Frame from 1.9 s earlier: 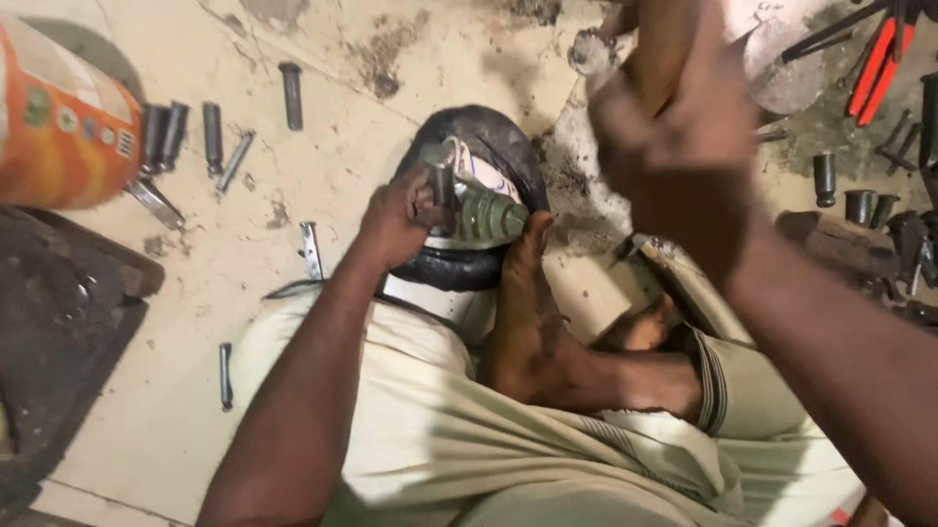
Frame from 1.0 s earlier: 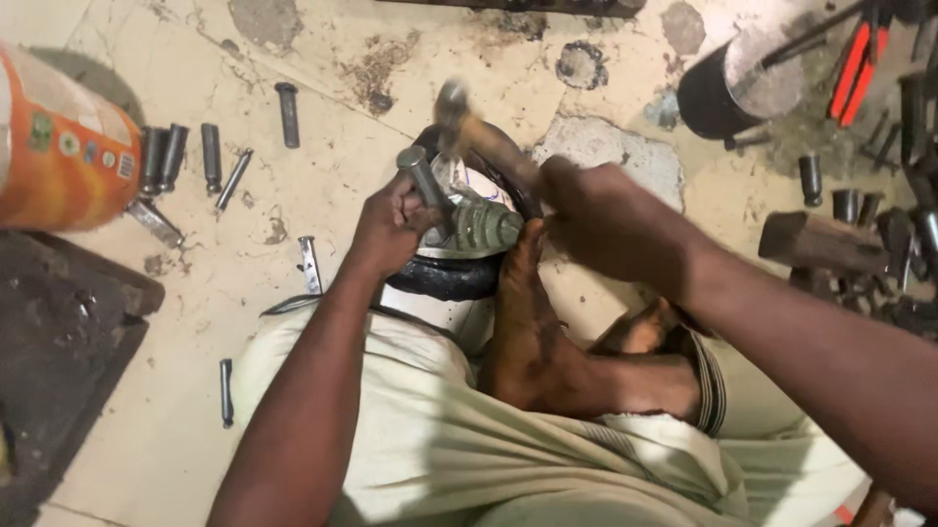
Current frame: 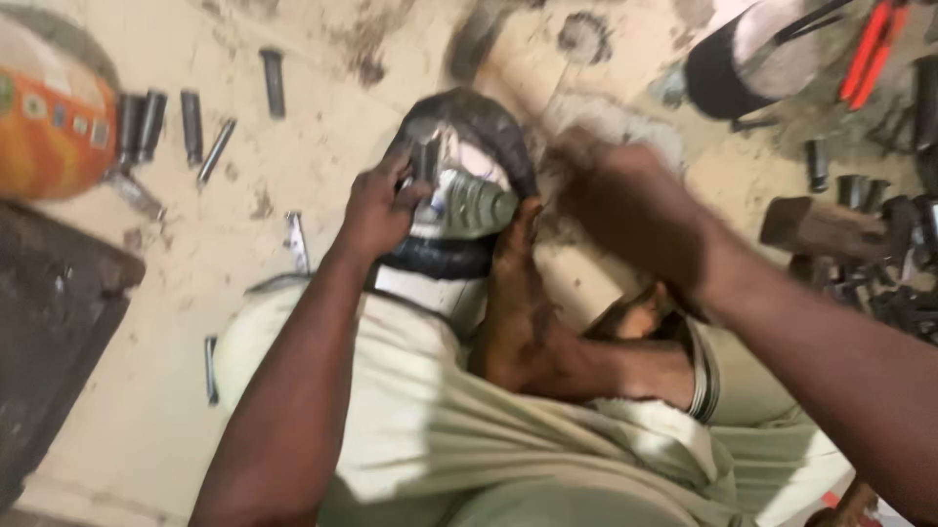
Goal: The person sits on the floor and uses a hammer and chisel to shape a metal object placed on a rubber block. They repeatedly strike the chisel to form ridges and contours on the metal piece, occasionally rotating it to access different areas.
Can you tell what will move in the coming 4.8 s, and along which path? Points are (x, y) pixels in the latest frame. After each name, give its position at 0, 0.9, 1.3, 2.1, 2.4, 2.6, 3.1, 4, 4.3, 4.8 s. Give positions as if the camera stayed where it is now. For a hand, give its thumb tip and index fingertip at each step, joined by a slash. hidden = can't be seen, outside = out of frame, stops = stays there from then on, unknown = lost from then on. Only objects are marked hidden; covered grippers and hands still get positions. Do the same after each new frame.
thick steel punch with flared head: (425, 155) (434, 171) (429, 175) (426, 159) (429, 159) (415, 155) (416, 155) (399, 153) (402, 154) (260, 138)
ball-peen hammer with wooden handle: (516, 100) (664, 19) (635, 19) (508, 49) outside (533, 77) outside (539, 80) (526, 81) (680, 165)
left hand: (426, 185)/(422, 147) (432, 194)/(437, 155) (424, 209)/(427, 152) (437, 189)/(438, 133) (443, 197)/(435, 134) (439, 181)/(436, 127) (445, 186)/(438, 141) (444, 179)/(433, 131) (440, 180)/(433, 139) (307, 172)/(281, 139)
right hand: (571, 185)/(579, 151) (591, 95)/(599, 118) (579, 121)/(596, 112) (591, 136)/(580, 116) (605, 62)/(595, 22) (580, 163)/(587, 151) (575, 122)/(566, 83) (575, 163)/(577, 129) (580, 155)/(580, 129) (664, 220)/(662, 203)

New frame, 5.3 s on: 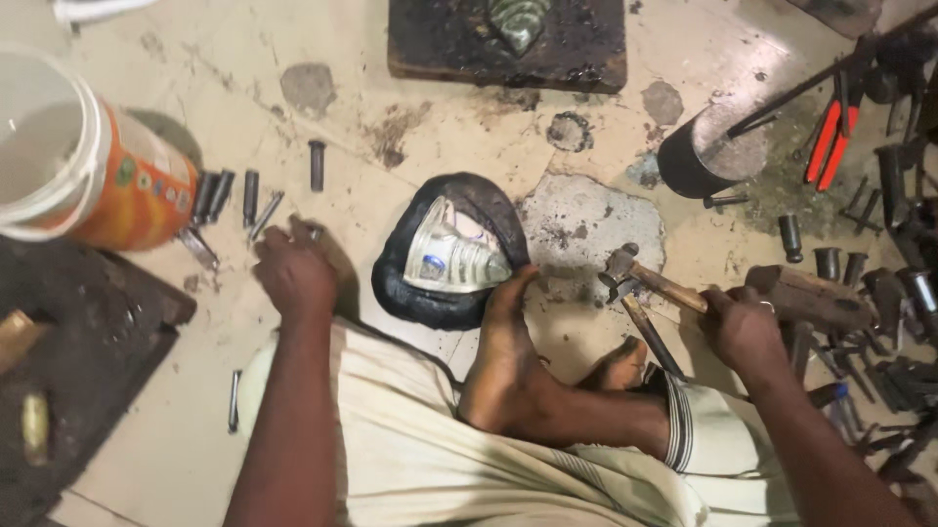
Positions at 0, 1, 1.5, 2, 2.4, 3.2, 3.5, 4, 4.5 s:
ridged conical silver metal piece with blue markings: (453, 252) (500, 248) (564, 359) (627, 429) (627, 423) (618, 430) (622, 439) (614, 440) (615, 421)
thick steel punch with flared head: (295, 249) (452, 318) stops
ball-peen hammer with wooden handle: (667, 288) (692, 289) (673, 284) stops
left hand: (316, 241)/(294, 215) (484, 214)/(477, 220) (578, 328)/(597, 309) (616, 335)/(622, 320) (618, 392)/(613, 329) (617, 395)/(614, 350) (605, 405)/(610, 359) (628, 430)/(624, 384) (580, 400)/(578, 353)
right hand: (701, 319)/(705, 294) (715, 320)/(732, 285) (679, 393)/(704, 362) (662, 442)/(710, 385) (661, 392)/(616, 367) (646, 397)/(613, 386) (615, 481)/(636, 424) (650, 454)/(667, 374) (658, 464)/(684, 387)

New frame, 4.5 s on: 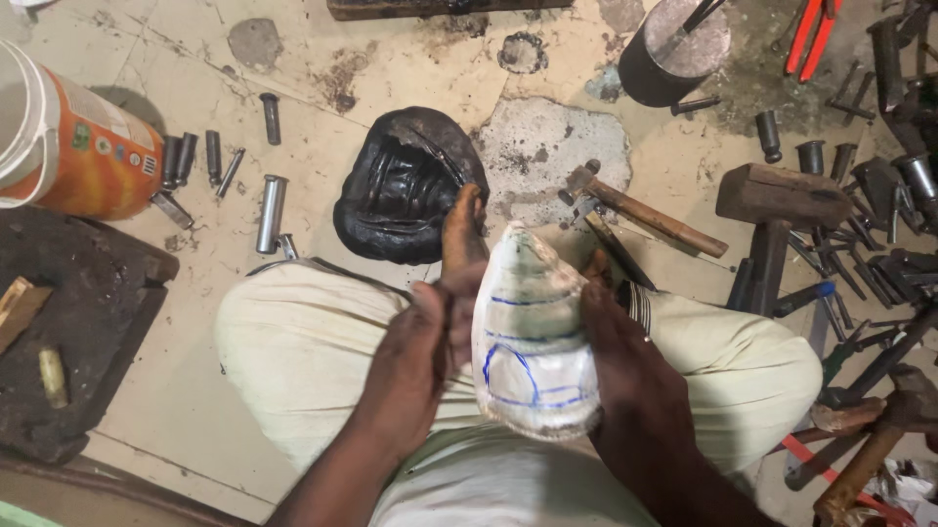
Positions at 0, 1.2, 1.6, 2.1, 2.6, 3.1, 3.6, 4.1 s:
ridged conical silver metal piece with blue markings: (533, 334) (524, 388) (527, 396) (523, 403) (515, 416) (520, 406) (525, 392) (527, 395)
left hand: (477, 308)/(489, 267) (434, 301)/(513, 323) (441, 306)/(513, 330) (464, 309)/(488, 350) (433, 333)/(467, 359) (439, 315)/(489, 346) (414, 299)/(509, 329) (416, 305)/(507, 329)
right hand: (578, 374)/(594, 294) (598, 342)/(564, 328) (608, 355)/(578, 343) (570, 331)/(533, 351) (568, 334)/(531, 357) (574, 338)/(535, 349) (626, 325)/(547, 334) (639, 324)/(555, 336)

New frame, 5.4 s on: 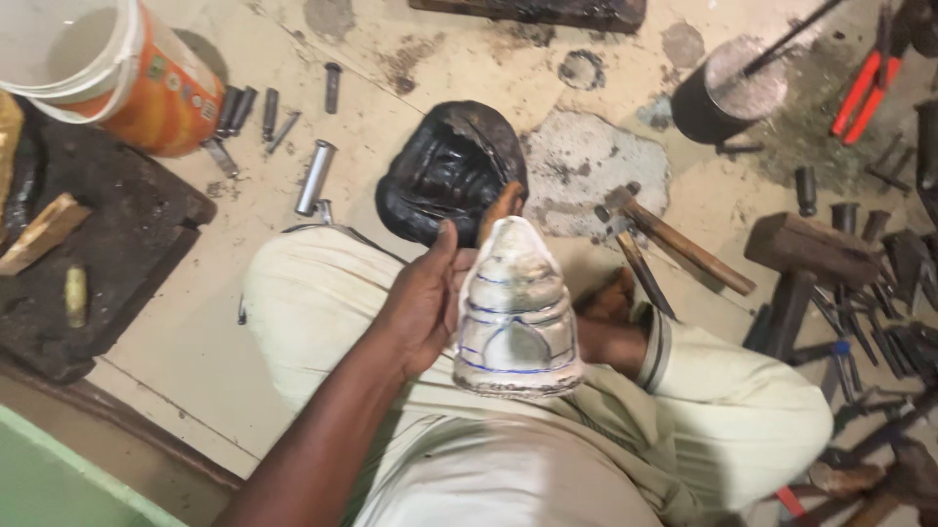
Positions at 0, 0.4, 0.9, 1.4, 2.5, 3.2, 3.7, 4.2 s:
ridged conical silver metal piece with blue markings: (516, 310) (521, 306) (493, 281) (458, 293) (467, 298) (549, 393) (545, 397) (552, 401)
left hand: (447, 227)/(514, 256) (445, 207)/(524, 249) (419, 181)/(497, 227) (407, 190)/(466, 235) (416, 198)/(470, 236) (510, 270)/(575, 320) (501, 294)/(541, 335) (502, 297)/(547, 348)
right hand: (541, 295)/(550, 267) (507, 346)/(482, 319) (521, 353)/(490, 319) (470, 325)/(450, 298) (476, 286)/(474, 263) (607, 335)/(570, 331) (601, 340)/(569, 337) (628, 341)/(604, 361)

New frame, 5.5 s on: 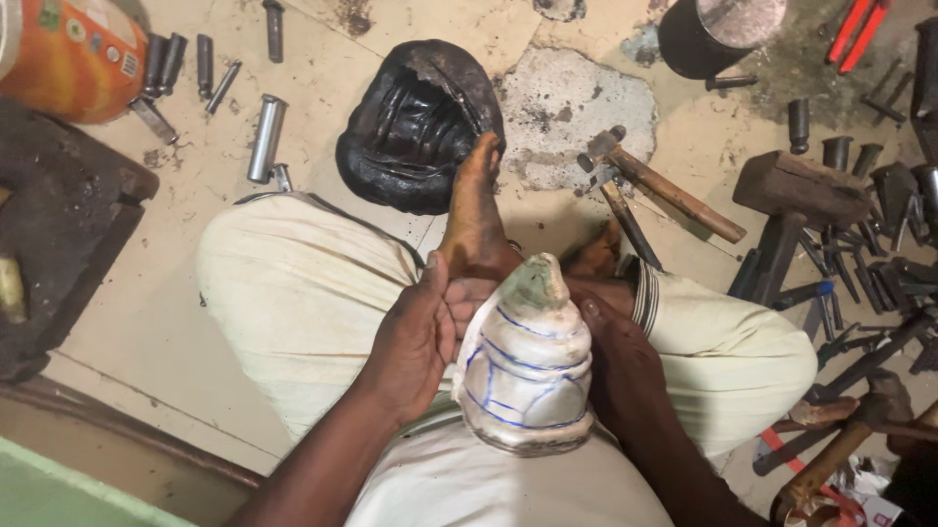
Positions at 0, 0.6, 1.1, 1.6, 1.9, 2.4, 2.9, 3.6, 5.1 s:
ridged conical silver metal piece with blue markings: (528, 357) (556, 376) (556, 376) (534, 320) (525, 306) (569, 283) (487, 309) (632, 53) (675, 29)
small slim hammer with dark wooden handle: (629, 222) (629, 222) (629, 222) (629, 222) (629, 222) (629, 222) (629, 222) (729, 267) (759, 86)
left hand: (431, 255)/(503, 289) (461, 278)/(535, 273) (511, 330)/(557, 319) (505, 314)/(519, 267) (476, 302)/(463, 230) (446, 315)/(417, 236) (496, 320)/(474, 235) (651, 26)/outside (682, 3)/outside
right hand: (592, 306)/(553, 293) (556, 302)/(487, 344) (556, 301)/(499, 328) (570, 304)/(539, 275) (579, 318)/(558, 252) (583, 285)/(622, 215) (597, 275)/(622, 218) (738, 277)/(719, 279) (746, 129)/(760, 104)

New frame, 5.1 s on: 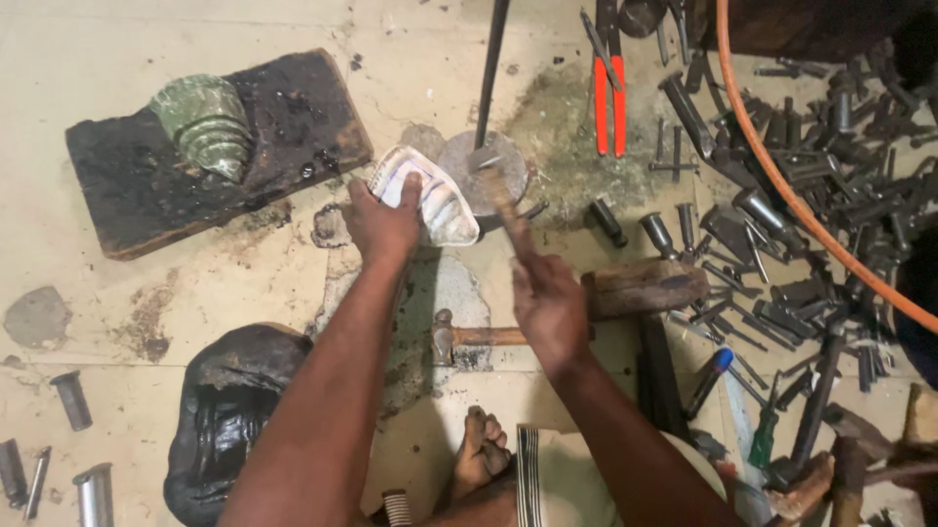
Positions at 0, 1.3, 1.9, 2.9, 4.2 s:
ridged conical silver metal piece with blue markings: (428, 198) (422, 200) (417, 186) stops
small slim hammer with dark wooden handle: (513, 222) (508, 204) (505, 214) (516, 229) (492, 223)
left hand: (415, 184)/(358, 186) (412, 180)/(349, 177) (399, 172)/(336, 181) (396, 175)/(331, 189) (396, 169)/(330, 181)
right hand: (524, 264)/(524, 236) (518, 255)/(522, 213) (516, 271)/(515, 231) (526, 280)/(524, 240) (503, 263)/(503, 220)

